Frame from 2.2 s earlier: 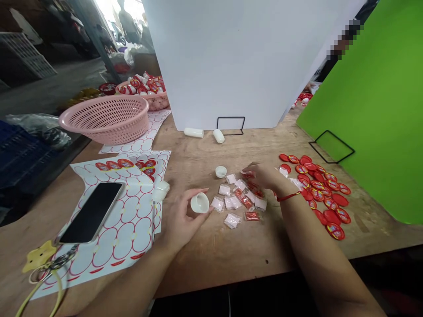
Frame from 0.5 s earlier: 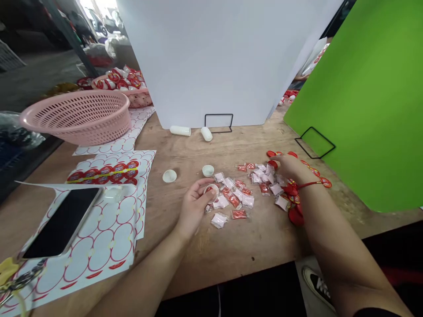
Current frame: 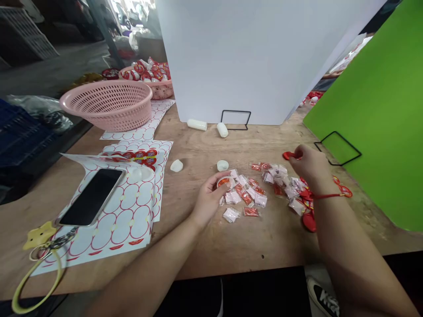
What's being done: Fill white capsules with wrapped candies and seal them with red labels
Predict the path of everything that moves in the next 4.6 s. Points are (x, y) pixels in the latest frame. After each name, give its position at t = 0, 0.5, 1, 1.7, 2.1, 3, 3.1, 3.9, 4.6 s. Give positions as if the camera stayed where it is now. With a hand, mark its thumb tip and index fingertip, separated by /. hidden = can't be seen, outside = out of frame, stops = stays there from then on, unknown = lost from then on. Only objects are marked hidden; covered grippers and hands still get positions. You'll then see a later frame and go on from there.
white capsule cup: (223, 184) (213, 178) (225, 174) (224, 179) (223, 180) (214, 174) (206, 174) (206, 182) (173, 157)
red oval lid: (288, 156) (215, 174) (226, 170) (224, 174) (223, 176) hidden hidden hidden hidden
left hand: (231, 183)/(228, 173) (217, 172)/(210, 170) (224, 175)/(220, 169) (224, 175)/(215, 172) (226, 178)/(216, 174) (214, 169)/(203, 170) (204, 165)/(202, 165) (215, 178)/(207, 182) (175, 161)/(175, 152)
right hand: (287, 158)/(288, 158) (216, 187)/(213, 171) (222, 180)/(223, 167) (222, 183)/(220, 175) (222, 184)/(220, 179) (222, 187)/(225, 165) (225, 181)/(228, 162) (229, 176)/(225, 165) (224, 181)/(220, 171)

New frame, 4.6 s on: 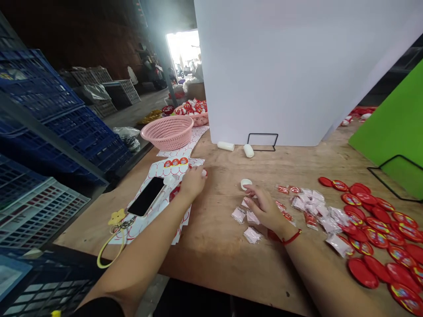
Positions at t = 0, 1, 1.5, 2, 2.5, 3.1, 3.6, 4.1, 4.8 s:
white capsule cup: (206, 176) (206, 176) (206, 176) (187, 177) (230, 206) (228, 202) (228, 200) (233, 201) (232, 198)
white capsule cup: (170, 180) (170, 180) (170, 180) (180, 182) hidden hidden (221, 206) stops
pink wrapped candy: hidden hidden hidden hidden hidden hidden (248, 157) (236, 202) (234, 200)
stack of white capsule cups: hidden (320, 216) (320, 212) (282, 194) (264, 175) (276, 179) (285, 182) stops
left hand: (205, 176)/(206, 168) (165, 173)/(167, 167) (175, 182)/(171, 172) (193, 181)/(194, 172) (232, 209)/(237, 202) (233, 211)/(240, 211) (232, 209)/(233, 194) (240, 211)/(238, 197) (237, 209)/(235, 207)
right hand: (246, 198)/(243, 188) (240, 206)/(237, 198) (260, 201)/(260, 186) (274, 200)/(275, 183) (258, 176)/(259, 168) (256, 166)/(259, 163) (250, 154)/(252, 155) (236, 201)/(238, 204) (252, 189)/(248, 188)

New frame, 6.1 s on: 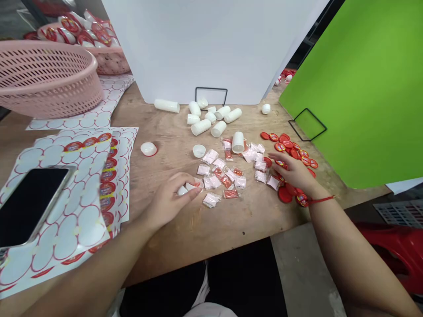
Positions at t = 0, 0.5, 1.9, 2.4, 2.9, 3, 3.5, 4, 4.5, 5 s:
white capsule cup: (193, 186) (196, 189) (199, 202) (195, 185) (197, 163) (191, 160) (164, 151) stops
white capsule cup: (182, 190) (185, 194) (182, 214) (176, 206) (172, 190) (161, 181) (147, 181) (176, 179) (180, 178) (178, 174)
red oval lid: (280, 164) (267, 161) (194, 197) (188, 180) hidden hidden hidden hidden hidden hidden
red wrapped candy: hidden hidden hidden hidden hidden hidden hidden (229, 165) (217, 166) (193, 165)
left hand: (199, 188)/(196, 187) (203, 194)/(199, 191) (199, 206)/(195, 190) (188, 194)/(196, 178) (170, 172)/(176, 169) (151, 164)/(161, 164) (159, 172)/(158, 170) (192, 183)/(184, 172) (187, 185)/(186, 169) (189, 187)/(186, 162)
right hand: (273, 165)/(267, 156) (267, 161)/(263, 156) (194, 213)/(201, 203) (186, 194)/(193, 187) (189, 170)/(198, 160) (187, 161)/(192, 152) (168, 142)/(177, 139) (226, 168)/(225, 167) (210, 169)/(210, 167) (187, 169)/(195, 159)

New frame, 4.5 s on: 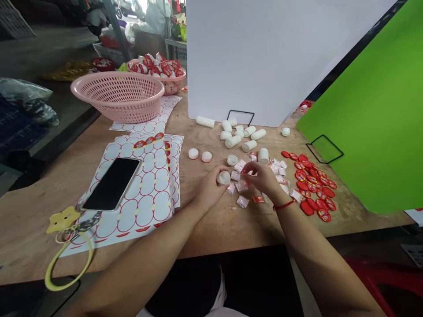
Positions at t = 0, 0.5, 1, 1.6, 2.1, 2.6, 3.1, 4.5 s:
white capsule cup: (223, 178) (223, 174) (225, 179) (227, 182) (229, 182) (229, 183) (239, 183) (216, 167)
red oval lid: hidden hidden hidden (298, 194) (295, 188) (235, 182) (242, 179) hidden
red wrapped candy: (249, 173) (236, 168) (227, 180) (228, 182) (230, 182) hidden hidden hidden
left hand: (228, 184)/(229, 171) (232, 185)/(230, 166) (232, 174)/(232, 171) (235, 181)/(232, 177) (237, 181)/(231, 176) (239, 183)/(236, 178) (239, 184)/(239, 174) (212, 160)/(209, 164)
right hand: (243, 175)/(243, 173) (232, 171)/(236, 164) (240, 182)/(239, 177) (290, 196)/(291, 189) (292, 189)/(288, 175) (238, 190)/(233, 178) (238, 189)/(238, 177) (215, 169)/(214, 167)

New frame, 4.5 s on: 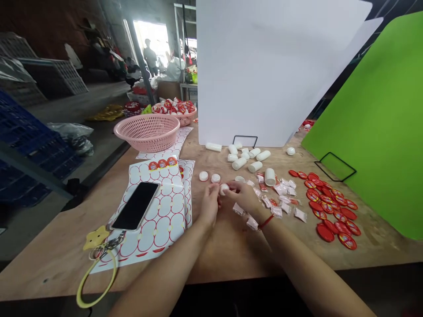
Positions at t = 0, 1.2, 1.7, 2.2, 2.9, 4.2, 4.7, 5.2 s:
white capsule cup: (225, 188) (214, 191) stops
white capsule cup: (240, 180) (226, 192) (228, 193) (233, 200) (227, 202) (232, 202) (231, 203) (235, 204)
pink wrapped candy: hidden (246, 189) (241, 189) (235, 199) (228, 201) hidden hidden hidden
red wrapped candy: hidden hidden hidden hidden (250, 188) (232, 202) (230, 203) (237, 203)
left hand: (220, 183)/(218, 186) (232, 191)/(227, 184) (236, 196)/(230, 185) (242, 198)/(239, 195) (236, 196)/(232, 196) (237, 204)/(238, 196) (235, 207)/(239, 198) (241, 206)/(242, 198)
right hand: (223, 190)/(223, 189) (249, 190)/(246, 191) (246, 189)/(244, 189) (238, 200)/(243, 203) (250, 190)/(247, 188) unknown

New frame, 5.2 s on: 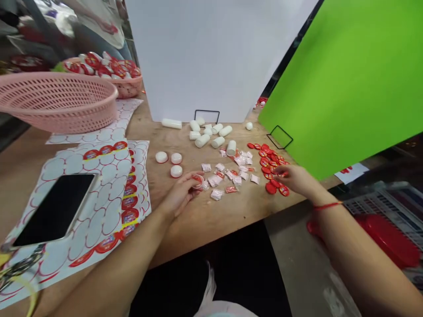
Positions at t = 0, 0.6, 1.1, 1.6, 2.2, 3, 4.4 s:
white capsule cup: (198, 181) (196, 181) (194, 177) (195, 171) (197, 176) (179, 162) (163, 171)
red oval lid: (278, 173) (225, 181) (194, 175) (199, 167) (201, 171) (180, 157) hidden
left hand: (201, 181)/(203, 174) (202, 179)/(196, 175) (198, 178)/(196, 168) (197, 170)/(192, 167) (200, 174)/(194, 170) (181, 162)/(176, 158) (172, 163)/(169, 158)
right hand: (275, 174)/(276, 174) (228, 177)/(226, 173) (193, 170)/(192, 168) (199, 170)/(198, 176) (193, 183)/(198, 183) (196, 174)/(194, 167) (218, 160)/(217, 153)

